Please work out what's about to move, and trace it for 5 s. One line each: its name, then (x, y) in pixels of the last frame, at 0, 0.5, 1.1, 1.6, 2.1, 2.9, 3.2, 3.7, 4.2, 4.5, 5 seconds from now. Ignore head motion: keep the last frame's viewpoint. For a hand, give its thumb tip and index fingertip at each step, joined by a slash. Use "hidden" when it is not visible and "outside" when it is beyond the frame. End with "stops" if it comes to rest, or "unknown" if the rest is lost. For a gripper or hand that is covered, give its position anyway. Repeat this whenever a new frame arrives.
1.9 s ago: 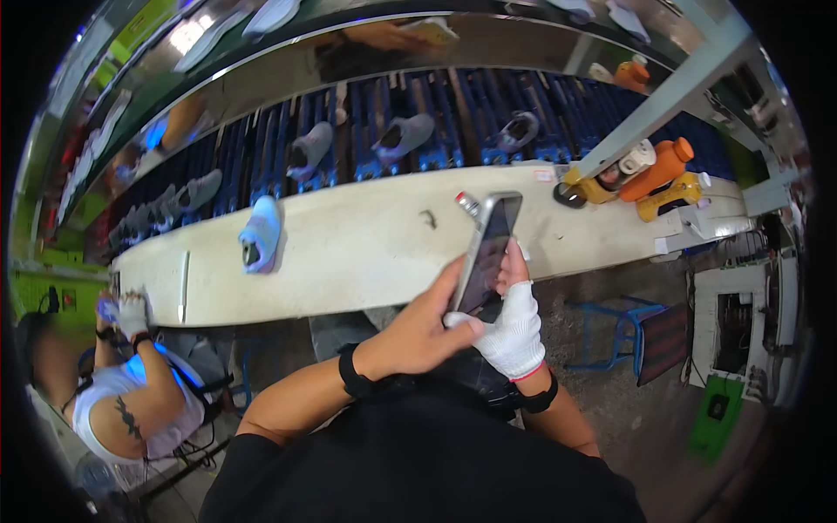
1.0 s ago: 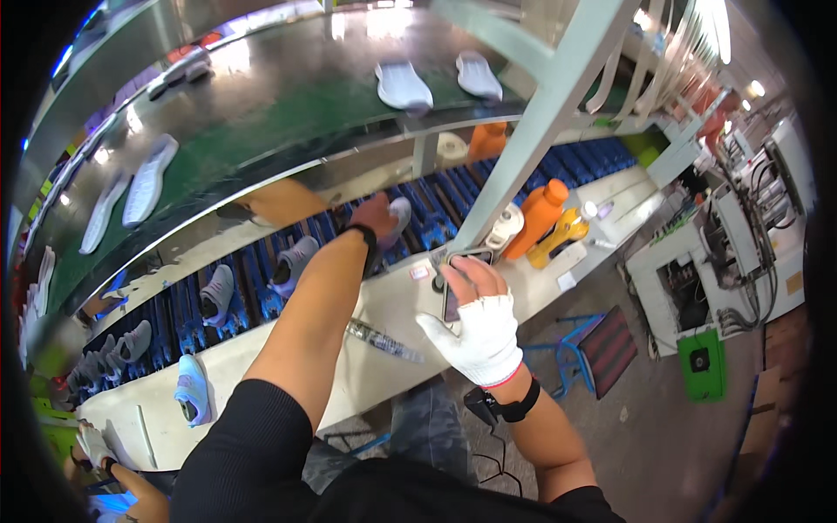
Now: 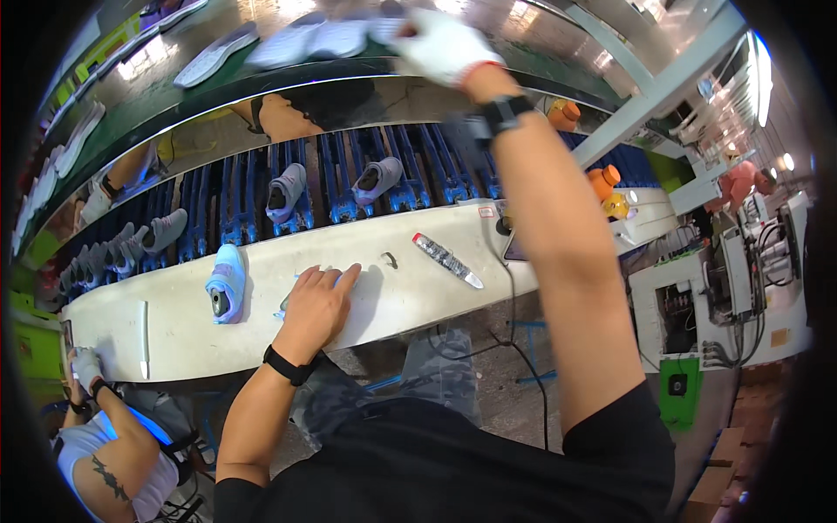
light blue shoe: (309, 301) (414, 306) (398, 311) (406, 308) (397, 308) (391, 312) (382, 315) (423, 315) (409, 313) (385, 321) (400, 317)
white and purple sole: (388, 26) (331, 78) (426, 317) (399, 346) (405, 344) (382, 346) (370, 347) (393, 361) (419, 351) (431, 349) (406, 337)
left hand: (346, 301)/(351, 266) (373, 331)/(381, 306) (362, 340)/(348, 326) (393, 354)/(378, 346) (401, 354)/(380, 346) (399, 366)/(376, 298) (375, 363)/(355, 308) (399, 365)/(402, 320) (408, 361)/(398, 352) (414, 367)/(400, 351) (354, 353)/(374, 318)
right hand: (393, 45)/(403, 41) (344, 130)/(343, 115) (430, 322)/(431, 307) (399, 358)/(413, 339) (403, 356)/(422, 339) (375, 359)/(393, 340) (383, 353)/(395, 337) (404, 358)/(410, 302) (395, 371)/(411, 330) (412, 373)/(419, 335) (454, 286)/(433, 289)

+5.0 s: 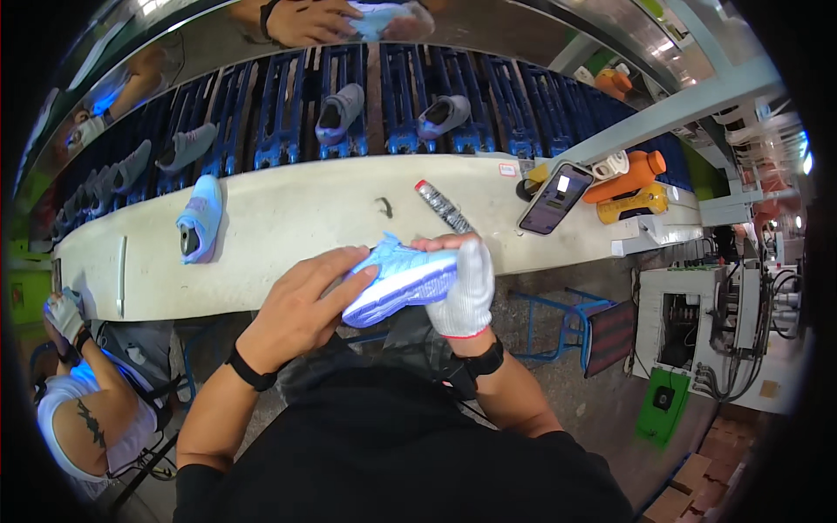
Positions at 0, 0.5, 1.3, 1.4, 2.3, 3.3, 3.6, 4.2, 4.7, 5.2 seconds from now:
light blue shoe: (399, 278) (375, 238) (412, 248) (397, 264) (319, 292) (322, 291) (316, 300) (311, 296) (306, 297) (298, 298)
silver pen-shaped tool with red end: (446, 211) (446, 211) (446, 211) (446, 211) (446, 211) (382, 227) (366, 236) (378, 253) (387, 239) (415, 235)
white and purple sole: (405, 295) (399, 232) (426, 249) (411, 270) (326, 316) (329, 309) (319, 323) (328, 323) (320, 320) (309, 316)
left hand: (344, 305)/(371, 269) (373, 277)/(369, 218) (406, 274)/(400, 219) (393, 281)/(392, 226) (326, 336)/(301, 288) (322, 328)/(314, 257) (322, 329)/(315, 263) (328, 330)/(326, 290) (319, 332)/(307, 274) (293, 326)/(281, 275)
right hand: (469, 246)/(444, 245) (367, 244)/(375, 194) (420, 209)/(397, 181) (405, 237)/(391, 197) (345, 319)/(352, 279) (418, 178)/(381, 194) (396, 197)/(359, 213) (415, 214)/(395, 226) (405, 191)/(381, 218) (342, 316)/(343, 268)

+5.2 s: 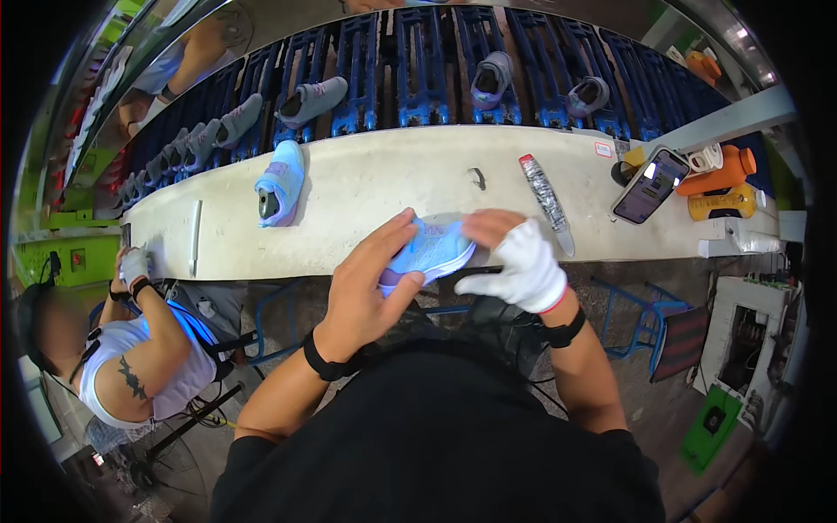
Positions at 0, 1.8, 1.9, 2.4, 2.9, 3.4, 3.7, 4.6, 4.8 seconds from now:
light blue shoe: (587, 95) (587, 95) (587, 95) (606, 97) (591, 89) (375, 224) (374, 214) (455, 250) (465, 254)
white and purple sole: hidden hidden hidden hidden outside outside outside (472, 304) (464, 289)
right hand: (465, 275)/(473, 228) (617, 239)/(631, 229) (618, 241)/(632, 231) (595, 238)/(617, 220) (606, 215)/(656, 212) (608, 195)/(673, 192) (604, 19)/outside (492, 300)/(499, 276) (468, 302)/(490, 284)

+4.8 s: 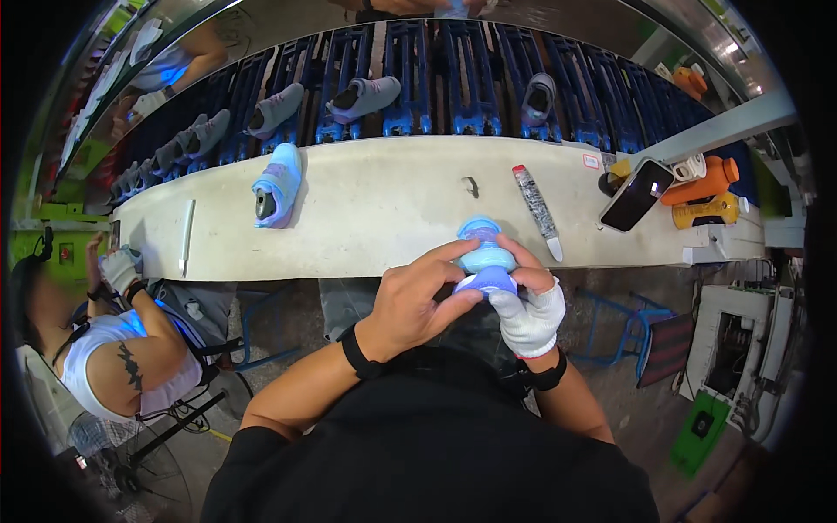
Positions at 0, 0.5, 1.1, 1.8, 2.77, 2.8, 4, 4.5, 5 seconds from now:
light blue shoe: (484, 252) (486, 253) (463, 251) (507, 278) (434, 262) (444, 256) (482, 260) (390, 272) hidden
white and purple sole: (487, 282) (490, 278) (437, 280) (518, 301) (470, 262) (473, 258) (498, 266) (407, 288) hidden
left hand: (479, 295)/(458, 284) (478, 290)/(455, 280) (434, 303)/(431, 233) (495, 308)/(486, 284) (433, 283)/(441, 225) (437, 279)/(445, 221) (454, 278)/(485, 213) (405, 307)/(394, 253) (463, 190)/(462, 160)
right hand: (487, 296)/(506, 279) (487, 292)/(516, 286) (447, 293)/(467, 277) (492, 317)/(517, 265) (493, 234)/(488, 207) (481, 248)/(479, 204) (512, 257)/(501, 199) (432, 292)/(446, 253) unknown

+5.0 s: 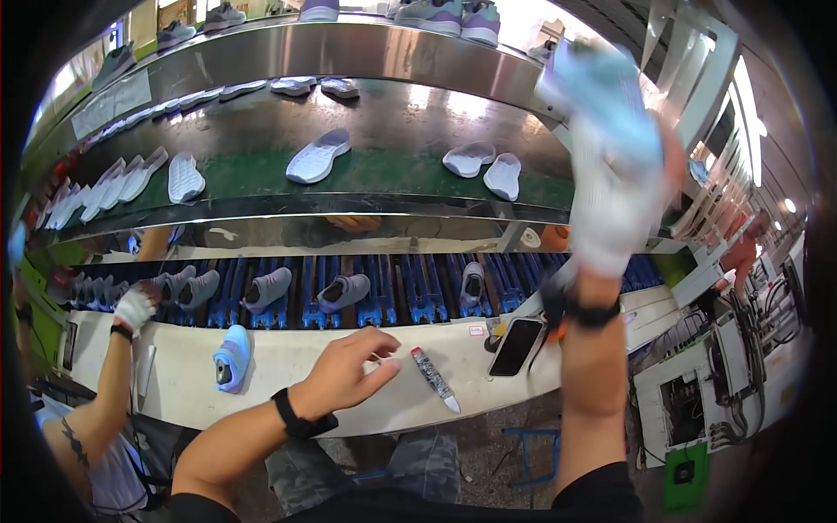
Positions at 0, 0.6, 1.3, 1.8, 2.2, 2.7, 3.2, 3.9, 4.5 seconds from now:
light blue shoe: (472, 281) (471, 285) (303, 395) (350, 423) (343, 422) (346, 423) (333, 426) (347, 431) (372, 433)
white and purple sole: (502, 177) (495, 165) (394, 161) (386, 266) (368, 455) (362, 445) (337, 445) (345, 454) (386, 452)
white and purple sole: (468, 160) (468, 160) (351, 161) (246, 183) hidden hidden hidden hidden hidden
white and purple sole: (318, 156) (318, 156) (300, 161) (212, 184) hidden hidden hidden hidden hidden
left hand: (393, 367)/(390, 348) (476, 299)/(464, 278) (294, 389)/(304, 369) (361, 425)/(367, 403) (345, 447)/(338, 439) (357, 453)/(337, 445) (344, 463)/(328, 403) (349, 460)/(344, 421) (372, 465)/(362, 448)
right hand: (559, 144)/(628, 113) (480, 179)/(489, 167) (398, 186)/(401, 173) (402, 302)/(414, 281) (378, 457)/(383, 443) (365, 455)/(382, 441) (335, 456)/(352, 443) (357, 462)/(371, 414) (376, 469)/(385, 438)

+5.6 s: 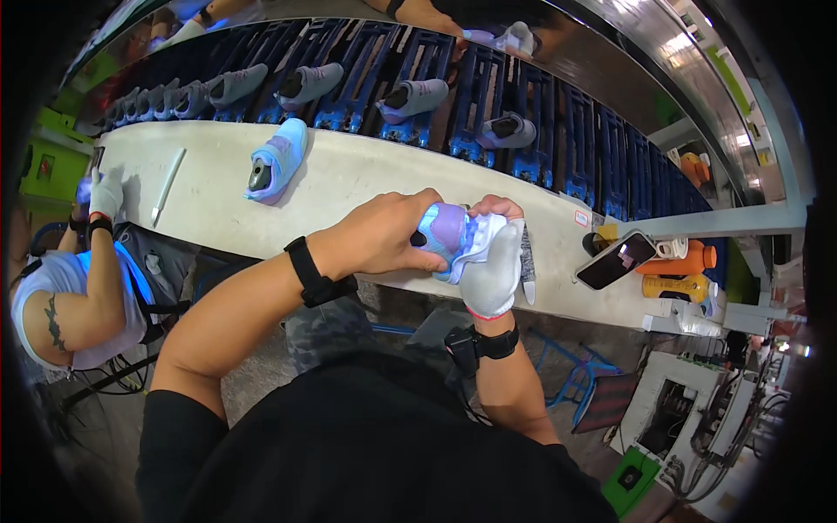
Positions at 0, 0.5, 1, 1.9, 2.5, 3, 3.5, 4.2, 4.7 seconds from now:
light blue shoe: (446, 233) (493, 245) (445, 273) (400, 292) hidden hidden hidden hidden hidden
light blue shoe: (505, 131) (505, 131) (505, 131) (505, 131) (505, 131) (505, 131) (505, 131) (598, 199) (473, 222)
light blue and purple sneaker: hidden hidden hidden hidden (722, 305) (706, 306) (737, 349) hidden hidden
white and purple sole: (480, 242) (507, 246) (449, 292) (394, 313) hidden hidden hidden hidden hidden
left hand: (438, 268)/(437, 214) (474, 272)/(478, 218) (415, 321)/(457, 245) (389, 322)/(396, 273) unknown
right hand: (508, 225)/(488, 204) (521, 213)/(494, 189) (438, 303)/(469, 256) (434, 320)/(460, 280) (682, 334)/(689, 337) (696, 307)/(708, 314) (735, 358)/(742, 371) unknown

